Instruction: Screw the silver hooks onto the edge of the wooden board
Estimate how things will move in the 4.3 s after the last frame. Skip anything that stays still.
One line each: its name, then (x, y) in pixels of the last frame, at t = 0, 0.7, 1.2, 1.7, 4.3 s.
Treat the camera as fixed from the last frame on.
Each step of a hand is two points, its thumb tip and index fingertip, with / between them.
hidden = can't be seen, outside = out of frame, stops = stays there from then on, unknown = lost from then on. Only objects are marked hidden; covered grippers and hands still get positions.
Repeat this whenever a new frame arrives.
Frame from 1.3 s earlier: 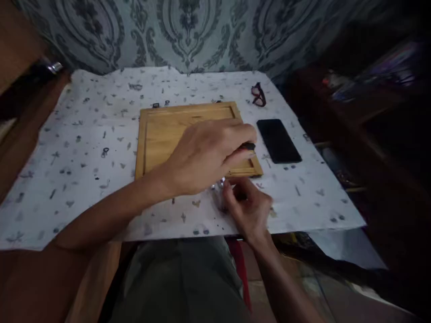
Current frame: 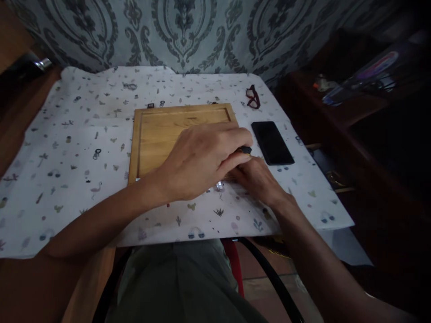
left hand: (247, 151)/(241, 158) (239, 143)/(232, 157) (238, 135)/(230, 153) (235, 138)/(225, 153) (220, 112)/(217, 153)
right hand: (227, 164)/(226, 169) (218, 173)/(220, 178) (221, 176)/(222, 178) (221, 180)/(219, 180) (219, 172)/(220, 179)

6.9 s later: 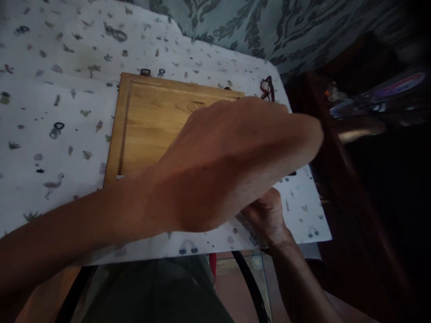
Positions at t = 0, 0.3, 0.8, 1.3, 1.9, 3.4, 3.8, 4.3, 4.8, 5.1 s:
yellow and black screwdriver: hidden hidden hidden hidden hidden (279, 153) (281, 155) (277, 155) (277, 157) (269, 172)
left hand: (296, 142)/(261, 160) (294, 143)/(262, 160) (297, 144)/(267, 162) (284, 141)/(256, 158) (277, 154)/(256, 167) (276, 154)/(265, 162) (285, 159)/(276, 163) (278, 161)/(285, 161) (277, 162)/(286, 164) (290, 155)/(293, 157)
right hand: (227, 189)/(219, 185) (234, 190)/(218, 191) (233, 191)/(222, 197) (233, 191)/(218, 189) (235, 195)/(226, 190) (207, 199)/(206, 199) (208, 199)/(205, 199) stops

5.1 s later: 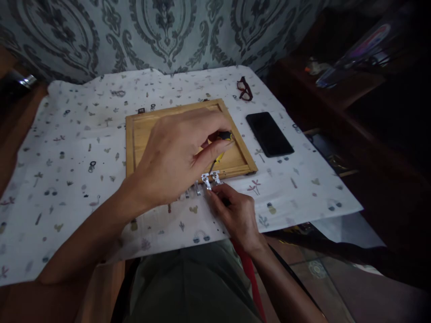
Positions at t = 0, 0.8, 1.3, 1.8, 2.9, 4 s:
yellow and black screwdriver: (220, 153) (216, 157) (220, 146) (219, 143) hidden (217, 166)
left hand: (225, 139)/(230, 140) (220, 143)/(223, 145) (223, 148)/(223, 153) (223, 146)/(232, 148) (314, 64)/(261, 144) (290, 99)/(266, 146)

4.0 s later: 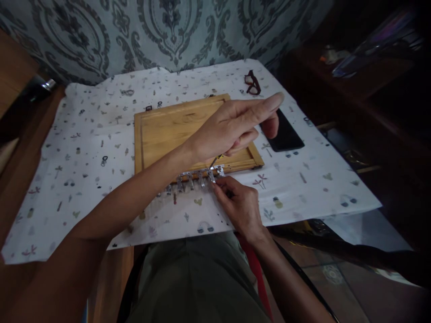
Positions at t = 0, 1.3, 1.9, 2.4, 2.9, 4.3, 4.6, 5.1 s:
yellow and black screwdriver: (220, 156) (216, 157) (297, 150) (280, 158) (279, 160) (265, 172) (268, 175) (283, 158)
left hand: (292, 88)/(268, 135) (293, 33)/(269, 112) (259, 171)/(246, 150) (229, 188)/(217, 168) (226, 184)/(216, 170) stops
right hand: (214, 184)/(213, 189) (222, 179)/(223, 175) (264, 153)/(265, 141) (265, 155)/(249, 158) (265, 158)/(249, 159) (256, 171)/(241, 179) (256, 173)/(244, 179) (272, 150)/(265, 153)

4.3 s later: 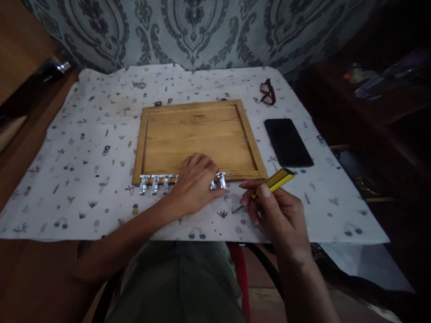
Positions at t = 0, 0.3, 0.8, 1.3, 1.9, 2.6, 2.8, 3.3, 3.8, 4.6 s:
yellow and black screwdriver: (268, 187) (270, 190) (290, 175) (263, 168) (260, 162) (259, 165) (255, 162) (260, 163) (255, 164) (256, 160)
right hand: (258, 184)/(241, 189) (259, 187)/(244, 190) (279, 165)/(271, 167) (251, 163)/(249, 167) (244, 157)/(244, 160) (229, 164)/(246, 164) (239, 162)/(244, 147) (239, 157)/(255, 157) (250, 158)/(257, 163) (250, 153)/(270, 143)

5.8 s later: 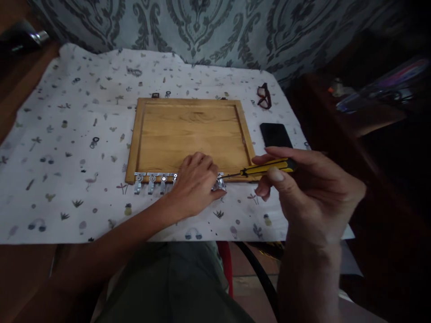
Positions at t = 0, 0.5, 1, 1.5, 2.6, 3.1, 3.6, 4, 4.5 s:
yellow and black screwdriver: (261, 170) (267, 167) (263, 166) (259, 162) (263, 141) (261, 155) (265, 155) (278, 165) (268, 166)
right hand: (262, 168)/(273, 148) (265, 160)/(286, 154) (260, 160)/(276, 155) (244, 153)/(265, 156) (311, 105)/(244, 137) (260, 146)/(243, 143) (245, 150)/(250, 152) (281, 150)/(271, 154) (264, 154)/(261, 158)

